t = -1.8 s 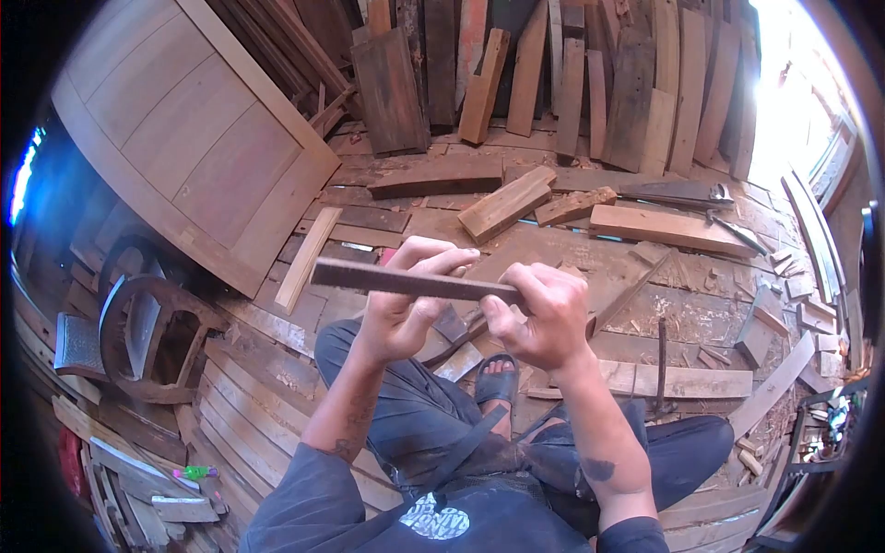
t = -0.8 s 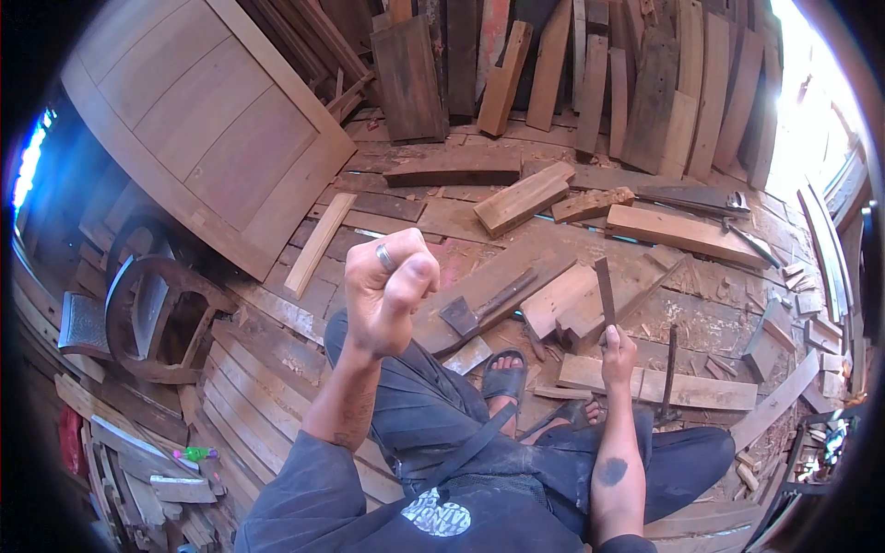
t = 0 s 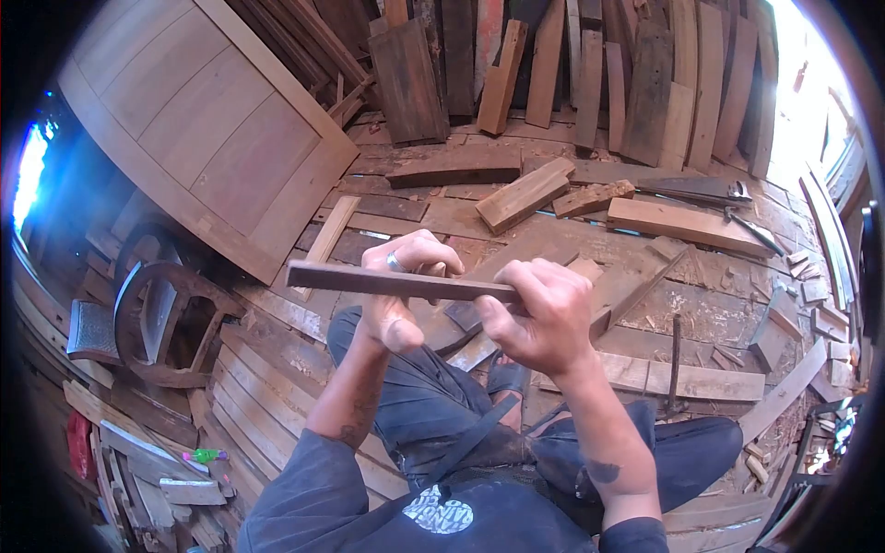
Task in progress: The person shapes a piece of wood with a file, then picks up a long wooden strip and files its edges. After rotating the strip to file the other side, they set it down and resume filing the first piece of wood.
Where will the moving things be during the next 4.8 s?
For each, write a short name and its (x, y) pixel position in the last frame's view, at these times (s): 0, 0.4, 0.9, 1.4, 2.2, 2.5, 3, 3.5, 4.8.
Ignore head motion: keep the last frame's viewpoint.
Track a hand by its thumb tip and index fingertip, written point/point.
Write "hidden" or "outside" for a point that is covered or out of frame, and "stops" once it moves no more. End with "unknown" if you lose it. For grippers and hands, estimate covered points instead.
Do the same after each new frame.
flat metal file with dark handle: (429, 286) (490, 274) (606, 290) (610, 295) (462, 288) (551, 286) (582, 299) (461, 320) (491, 301)
left hand: (406, 354)/(451, 264) (443, 321)/(443, 267) (421, 249)/(428, 284) (419, 248)/(428, 284) (477, 282)/(490, 260) (457, 279)/(476, 251) (471, 290)/(504, 268) (509, 308)/(529, 277) (502, 304)/(532, 278)
right hand: (478, 304)/(504, 292) (524, 284)/(542, 279) (612, 313)/(611, 327) (613, 318)/(607, 336) (510, 296)/(525, 287) (565, 303)/(572, 305) (581, 310)/(570, 315) (502, 315)/(519, 298) (528, 307)/(550, 297)

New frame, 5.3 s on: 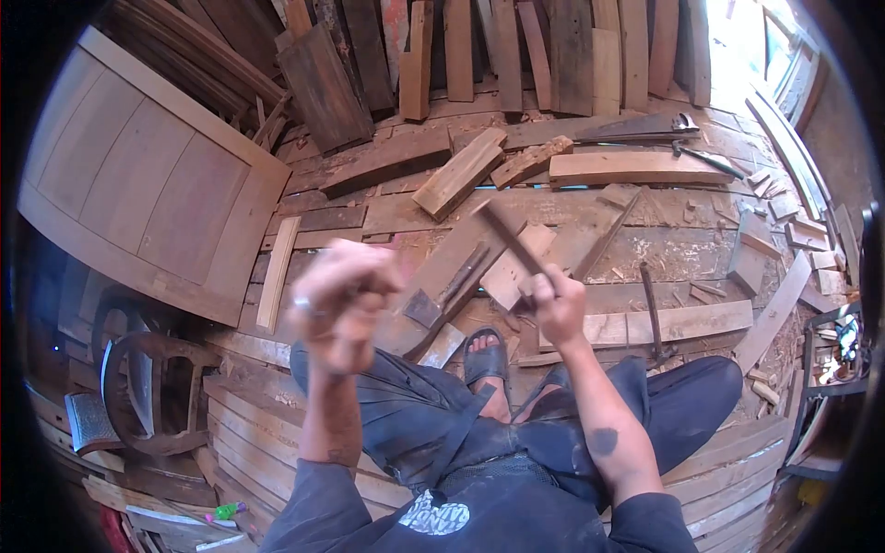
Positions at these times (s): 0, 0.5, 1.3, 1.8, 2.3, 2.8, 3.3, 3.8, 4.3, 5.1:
flat metal file with dark handle: (523, 253) (594, 269) (592, 282) (587, 274) (562, 270) (563, 270) (561, 272) (559, 269) (573, 262) (574, 269)
long thin wooden strip: hidden (330, 287) (414, 332) (412, 330) (431, 281) (433, 280) (455, 300) (468, 297) stops
left hand: (376, 299)/(379, 256) (58, 382)/(59, 376) (106, 339)/(107, 318) (103, 357)/(105, 348) (206, 312)/(199, 310) (259, 298)/(258, 298) (286, 326)/(292, 330) (324, 219)/(325, 210) (537, 254)/(524, 271) (542, 262)/(530, 269)
right hand: (533, 277)/(536, 281) (583, 278)/(571, 295) (576, 289)/(573, 296) (572, 287)/(566, 292) (560, 297)/(573, 271) (563, 296)/(574, 272) (563, 304)/(572, 277) (560, 302)/(572, 276) (572, 303)/(582, 271) (578, 312)/(583, 280)

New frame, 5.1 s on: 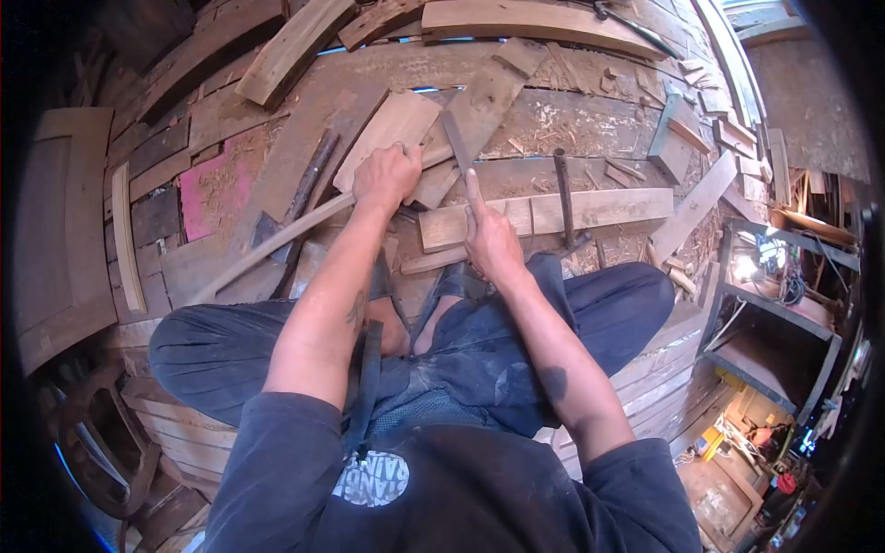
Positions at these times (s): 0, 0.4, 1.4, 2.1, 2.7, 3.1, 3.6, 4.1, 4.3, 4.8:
flat metal file with dark handle: (462, 156) (457, 154) (444, 158) (420, 186) (441, 179) (434, 184) (420, 193) (434, 184) (467, 148) (474, 158)
long thin wooden strip: (318, 214) (316, 221) (325, 228) (329, 245) (335, 232) (343, 223) (345, 223) (347, 224) (328, 222) (278, 310)
left hand: (416, 147)/(400, 156) (412, 148)/(398, 158) (397, 168)/(383, 178) (337, 246)/(324, 243) (348, 237)/(334, 230) (353, 227)/(341, 217) (357, 227)/(340, 220) (358, 231)/(343, 224) (351, 224)/(334, 220) (298, 324)/(278, 315)
right hand: (472, 214)/(476, 171) (469, 216)/(472, 171) (466, 221)/(459, 175) (440, 234)/(427, 194) (455, 220)/(454, 180) (448, 223)/(448, 208) (446, 220)/(440, 187) (451, 212)/(447, 173) (474, 187)/(476, 157) (488, 197)/(486, 169)

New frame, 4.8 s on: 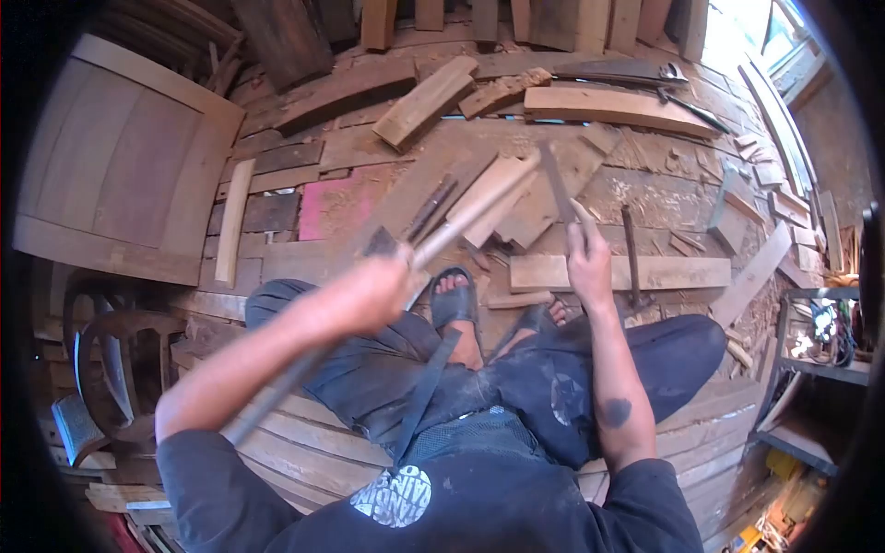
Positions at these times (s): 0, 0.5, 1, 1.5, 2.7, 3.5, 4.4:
flat metal file with dark handle: (560, 196) (497, 257) (532, 210) (497, 268) (526, 240) (518, 245) (504, 282)
long thin wooden strip: (394, 274) (454, 329) (455, 322) (456, 322) (459, 320) (459, 320) (454, 331)
left hand: (414, 275)/(397, 269) (487, 293)/(476, 284) stops
right hand: (568, 226)/(568, 207) (534, 295)/(514, 262) (556, 251)/(544, 220) (541, 298)/(518, 272) (556, 273)/(539, 243) (549, 275)/(529, 250) (548, 316)/(523, 287)

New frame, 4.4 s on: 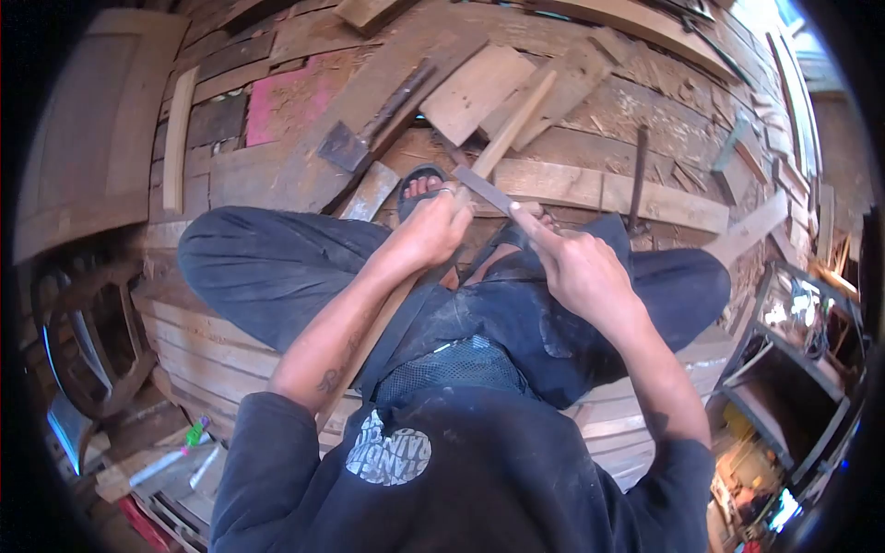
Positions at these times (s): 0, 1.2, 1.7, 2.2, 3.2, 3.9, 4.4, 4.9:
flat metal file with dark handle: (496, 198) (497, 160) (516, 150) (517, 143) (552, 135) (549, 138) (541, 116) (551, 132)
long thin wooden strip: (429, 252) (437, 237) (438, 238) (440, 235) (460, 188) (372, 202) stops
left hand: (470, 210)/(451, 199) (474, 207)/(455, 199) (473, 208)/(454, 205) (474, 210)/(453, 204) (525, 144)/(503, 147) (505, 143)/(476, 145) stops
right hand: (549, 247)/(521, 206) (542, 204)/(517, 167) (551, 187)/(530, 156) (553, 185)/(533, 150) (568, 175)/(561, 142) (564, 171)/(557, 140) (562, 154)/(554, 122) (569, 167)/(562, 135)

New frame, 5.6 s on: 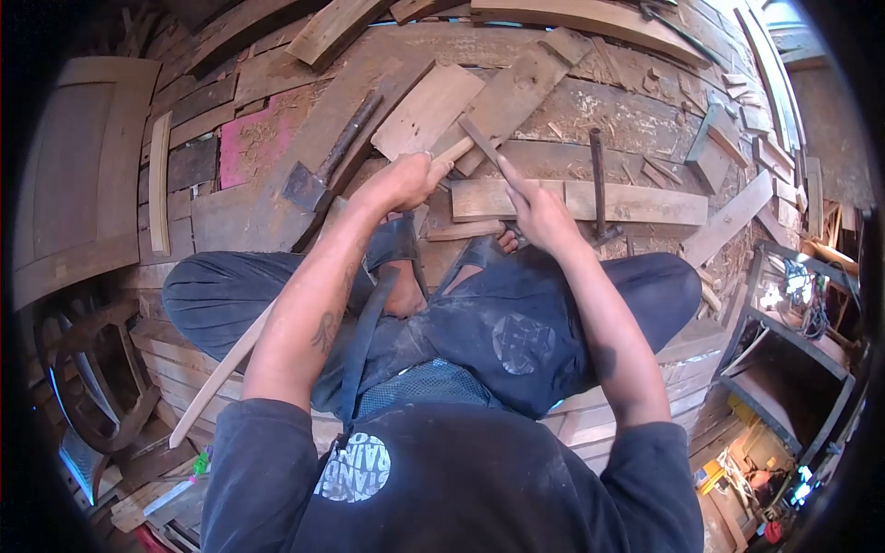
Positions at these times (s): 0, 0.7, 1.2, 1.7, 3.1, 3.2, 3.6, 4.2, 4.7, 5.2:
flat metal file with dark handle: (488, 149) (485, 147) (480, 137) (482, 139) (482, 137) (480, 134) (473, 124) (489, 143) (470, 120) (476, 133)
long thin wooden strip: (332, 246) (321, 244) (326, 238) (335, 236) (350, 231) stops
right hand: (513, 188)/(502, 156) (506, 186)/(496, 152) (496, 178)/(488, 144) (508, 179)/(497, 147) (499, 178)/(492, 144) (496, 176)/(490, 142) (485, 164)/(482, 131) (507, 182)/(501, 150) (494, 165)/(481, 130) (498, 170)/(486, 136)

